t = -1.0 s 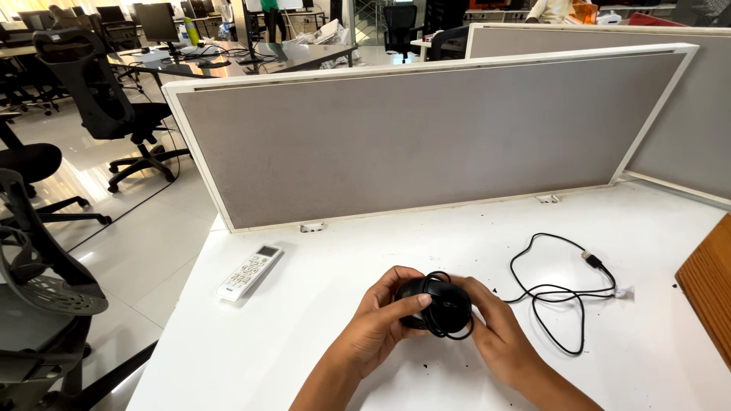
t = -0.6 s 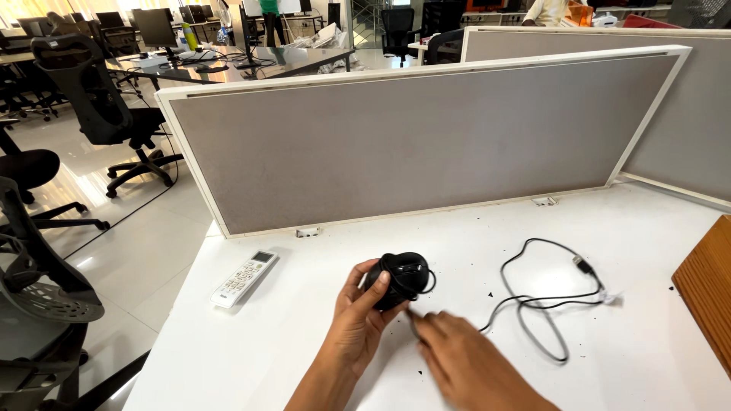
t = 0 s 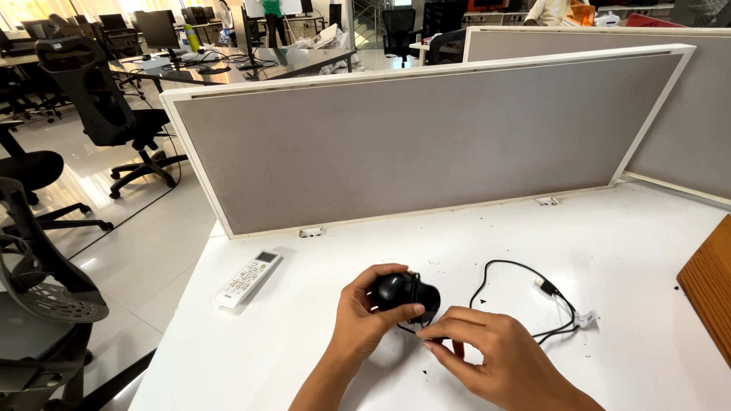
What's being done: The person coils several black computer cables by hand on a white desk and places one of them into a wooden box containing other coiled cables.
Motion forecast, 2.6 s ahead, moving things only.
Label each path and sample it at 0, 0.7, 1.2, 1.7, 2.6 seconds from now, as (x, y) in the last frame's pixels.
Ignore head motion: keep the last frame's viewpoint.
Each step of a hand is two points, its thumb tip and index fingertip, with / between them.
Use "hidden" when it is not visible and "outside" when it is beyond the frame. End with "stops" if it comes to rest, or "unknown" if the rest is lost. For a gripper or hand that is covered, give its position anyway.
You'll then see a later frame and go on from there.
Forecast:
black wired mouse with USB cable: (405, 297) (407, 306) (439, 329) (419, 295) (383, 279)
left hand: (421, 310)/(409, 275) (420, 322)/(416, 283) (439, 344)/(438, 300) (416, 297)/(407, 270) (407, 294)/(386, 264)
right hand: (434, 352)/(421, 335) (443, 341)/(430, 328) (464, 301)/(451, 295) (435, 332)/(424, 331) (456, 358)/(452, 347)

